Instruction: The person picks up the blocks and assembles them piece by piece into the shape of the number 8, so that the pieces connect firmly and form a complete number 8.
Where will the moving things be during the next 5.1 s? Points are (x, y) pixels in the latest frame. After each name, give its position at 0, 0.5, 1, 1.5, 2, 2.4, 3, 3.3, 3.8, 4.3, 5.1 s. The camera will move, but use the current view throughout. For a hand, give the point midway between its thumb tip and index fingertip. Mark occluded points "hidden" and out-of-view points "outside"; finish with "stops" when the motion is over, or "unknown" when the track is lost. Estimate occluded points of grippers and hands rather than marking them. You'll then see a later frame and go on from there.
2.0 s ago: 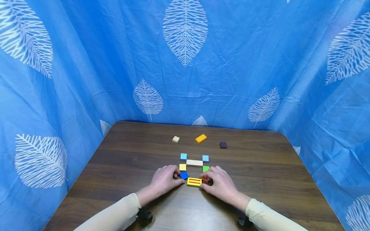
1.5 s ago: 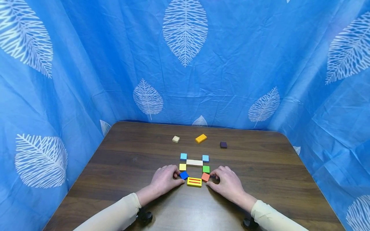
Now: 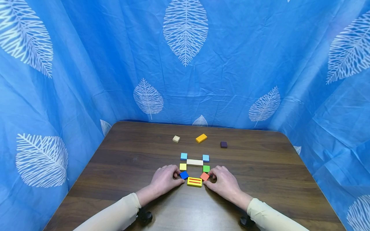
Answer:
right hand: (207, 181) (208, 181) (208, 181) (207, 181) (208, 181) (208, 181) (208, 181) (209, 181) (209, 181) (208, 180) (200, 186)

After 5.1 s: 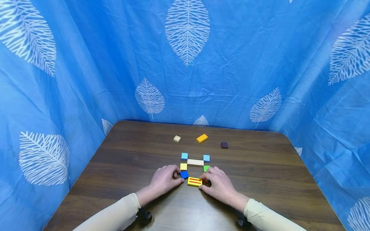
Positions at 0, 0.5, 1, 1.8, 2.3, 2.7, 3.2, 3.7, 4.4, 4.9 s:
left hand: (182, 179) (183, 178) (182, 178) (177, 158) (180, 155) (182, 156) stops
right hand: (201, 185) (200, 185) (202, 183) (218, 160) (226, 151) (228, 147) stops

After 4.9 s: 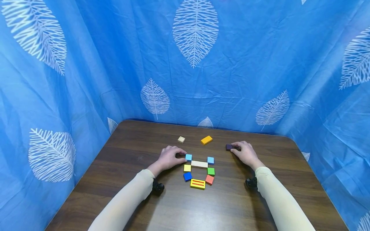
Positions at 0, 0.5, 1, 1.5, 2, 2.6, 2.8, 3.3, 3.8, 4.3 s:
dark purple square block: (229, 147) (221, 149) (213, 151) (210, 152) stops
right hand: (233, 148) (225, 149) (216, 152) (214, 153) stops

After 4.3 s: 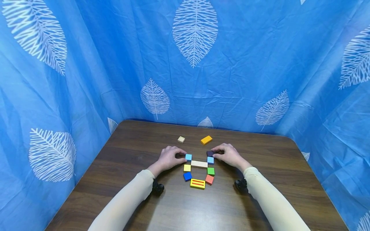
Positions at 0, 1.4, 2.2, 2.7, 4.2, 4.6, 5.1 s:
cream square block: (182, 139) (181, 139) (182, 139) (186, 143) (191, 151) stops
left hand: (187, 158) (181, 141) (181, 142) (185, 144) (191, 150) stops

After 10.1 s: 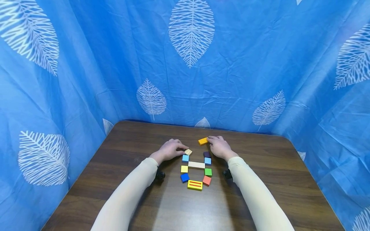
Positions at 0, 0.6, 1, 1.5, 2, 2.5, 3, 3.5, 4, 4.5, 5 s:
orange rectangular block: (204, 141) (204, 144) (204, 144) (203, 143) (203, 143) (203, 143) (201, 144) (198, 146) (198, 149) stops
right hand: (210, 142) (210, 144) (210, 143) (210, 145) (210, 144) (209, 145) (208, 145) (204, 147) (203, 149) stops

